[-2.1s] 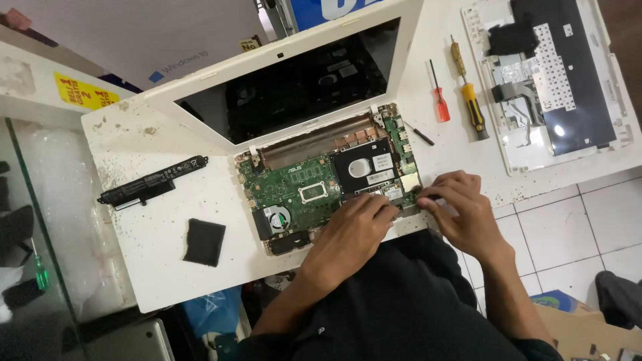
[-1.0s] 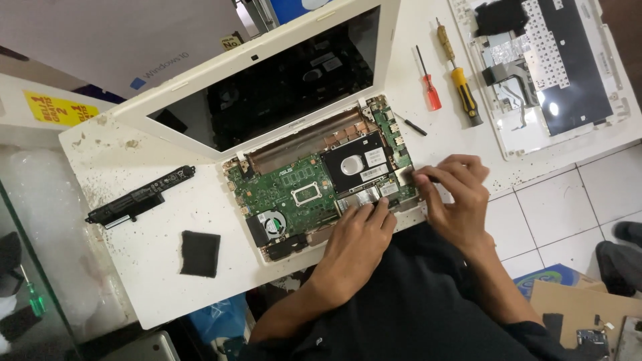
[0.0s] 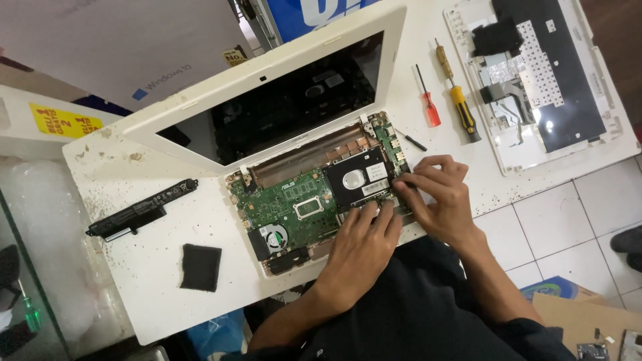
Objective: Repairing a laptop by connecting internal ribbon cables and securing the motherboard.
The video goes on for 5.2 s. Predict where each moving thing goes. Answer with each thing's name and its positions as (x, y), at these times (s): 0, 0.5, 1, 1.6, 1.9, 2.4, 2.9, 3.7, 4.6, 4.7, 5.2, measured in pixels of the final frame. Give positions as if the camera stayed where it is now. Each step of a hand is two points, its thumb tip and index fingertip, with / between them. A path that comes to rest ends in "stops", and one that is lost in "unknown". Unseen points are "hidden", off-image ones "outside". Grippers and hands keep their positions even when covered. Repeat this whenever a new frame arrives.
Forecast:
small black foam piece: (405, 182) (415, 163) (406, 156) (400, 143) (397, 143) (393, 131) (392, 119) (391, 109) (383, 111) (388, 104) (389, 110)
left hand: (384, 226)/(394, 218) (382, 218)/(391, 192) (384, 217)/(392, 196) (397, 209)/(391, 192) (398, 207)/(391, 193) stops
right hand: (396, 184)/(398, 181) (402, 165)/(406, 161) (395, 155)/(398, 155) (389, 140)/(391, 145) (389, 139)/(391, 142) (382, 126)/(386, 132) (381, 117)/(383, 121) (382, 106)/(384, 111) (375, 114)/(378, 114) (380, 104)/(381, 105) (381, 105)/(381, 108)

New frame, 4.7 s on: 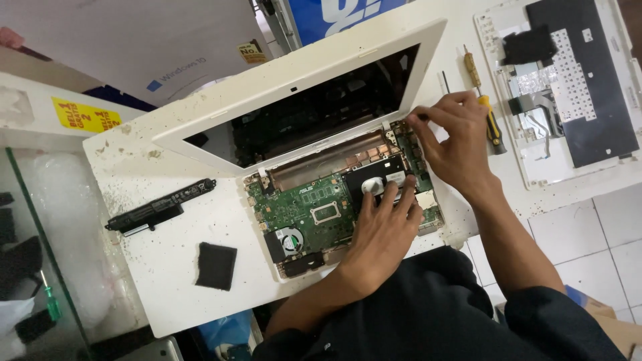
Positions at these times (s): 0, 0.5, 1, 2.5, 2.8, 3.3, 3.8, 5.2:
small black foam piece: (419, 117) (419, 123) (418, 123) (319, 230) (268, 269) (256, 287) (285, 273) (315, 272)
left hand: (421, 217)/(411, 211) (421, 219)/(412, 209) (402, 229)/(404, 212) (203, 229)/(206, 228) (272, 278)/(261, 261) (237, 296)/(238, 284) (266, 269)/(272, 271) (306, 282)/(305, 294)
right hand: (412, 116)/(412, 118) (411, 117)/(412, 121) (409, 118)/(409, 123) (309, 225)/(310, 222) (275, 271)/(276, 269) (270, 287)/(273, 282) (299, 275)/(305, 278) (331, 262)/(327, 258)

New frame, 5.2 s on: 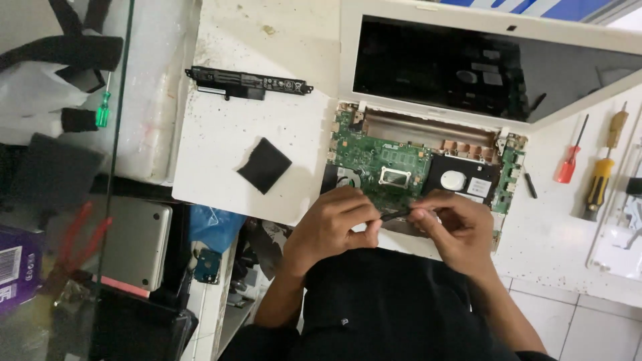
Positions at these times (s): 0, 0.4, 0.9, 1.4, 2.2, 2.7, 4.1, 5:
small black foam piece: (394, 214) (369, 216) (458, 203) (456, 211) (452, 221) (442, 198) (382, 226) (368, 235)
left hand: (386, 216)/(372, 228) (358, 220)/(357, 229) (419, 214)/(419, 211) (429, 213)/(436, 203) (441, 224)/(432, 227) (426, 207)/(414, 214) (393, 178)/(387, 181) (373, 183)/(369, 185)
right hand: (413, 212)/(411, 207) (374, 218)/(371, 207) (463, 207)/(457, 196) (430, 210)/(429, 203) (463, 219)/(453, 218) (442, 199)/(448, 200) (374, 229)/(386, 234) (360, 243)/(374, 242)

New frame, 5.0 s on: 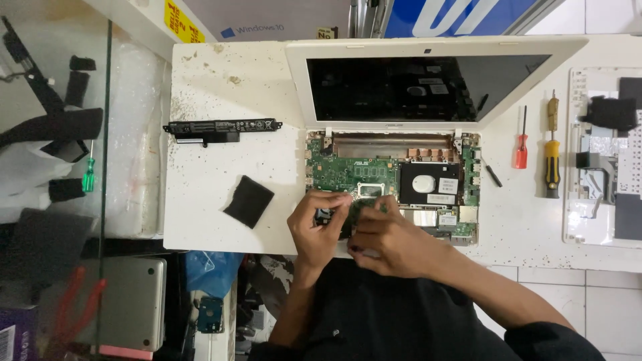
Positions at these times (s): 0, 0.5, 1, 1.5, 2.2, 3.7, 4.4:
small black foam piece: (355, 248) hidden hidden hidden (311, 230) hidden hidden
left hand: (351, 197)/(346, 199) (331, 200)/(329, 203) (322, 196)/(320, 202) (314, 204)/(308, 207) (280, 216)/(271, 213) (306, 198)/(306, 190) (326, 195)/(319, 190)
right hand: (349, 256)/(362, 253) (343, 222)/(358, 224) (330, 251)/(343, 252) (328, 217)/(333, 218) (314, 231)/(317, 230) (331, 192)/(342, 195) (343, 235)/(347, 234)

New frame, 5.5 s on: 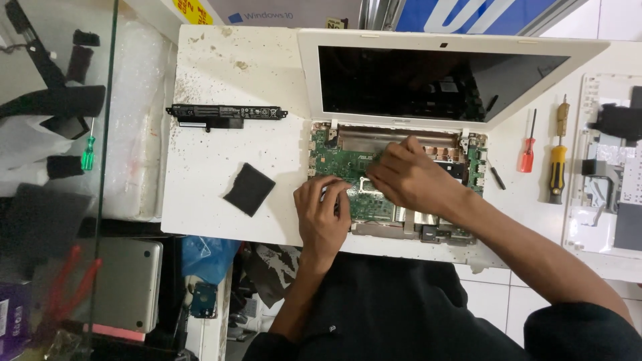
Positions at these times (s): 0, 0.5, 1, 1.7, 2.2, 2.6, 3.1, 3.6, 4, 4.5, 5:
small black foam piece: hidden hidden hidden (348, 208) (349, 206) (350, 206) hidden hidden hidden hidden (322, 187)
left hand: (341, 188)/(352, 187) (339, 186)/(348, 182) (333, 187)/(344, 180) (333, 187)/(340, 178) (333, 189)/(341, 181) (335, 188)/(343, 180) (335, 187)/(344, 180) (311, 202)/(317, 194) (288, 205)/(293, 194) (289, 200)/(291, 191) (328, 195)/(314, 180)
right hand: (368, 181)/(372, 176) (361, 177)/(371, 174) (364, 175)/(368, 173) (347, 220)/(355, 219) (352, 222)/(359, 218) (353, 218)/(360, 217) (354, 212)/(359, 213) (348, 183)/(358, 180) (323, 179)/(326, 177) (312, 192)/(316, 186) (325, 191)/(326, 187)

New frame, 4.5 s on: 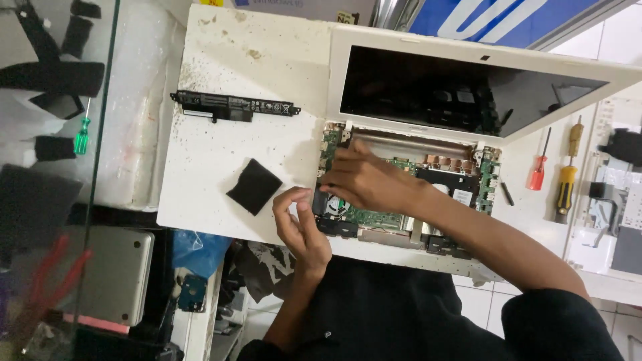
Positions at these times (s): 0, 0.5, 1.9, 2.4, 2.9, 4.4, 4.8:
left hand: (301, 204)/(304, 193) (342, 200)/(330, 184) (310, 188)/(306, 179) (315, 188)/(311, 178) (321, 187)/(316, 176) stops
right hand: (323, 195)/(328, 188) (338, 196)/(340, 192) (318, 169)/(316, 169) (320, 157)/(318, 155) (327, 160)/(330, 161) (337, 164)/(338, 161) (336, 148)/(338, 150)

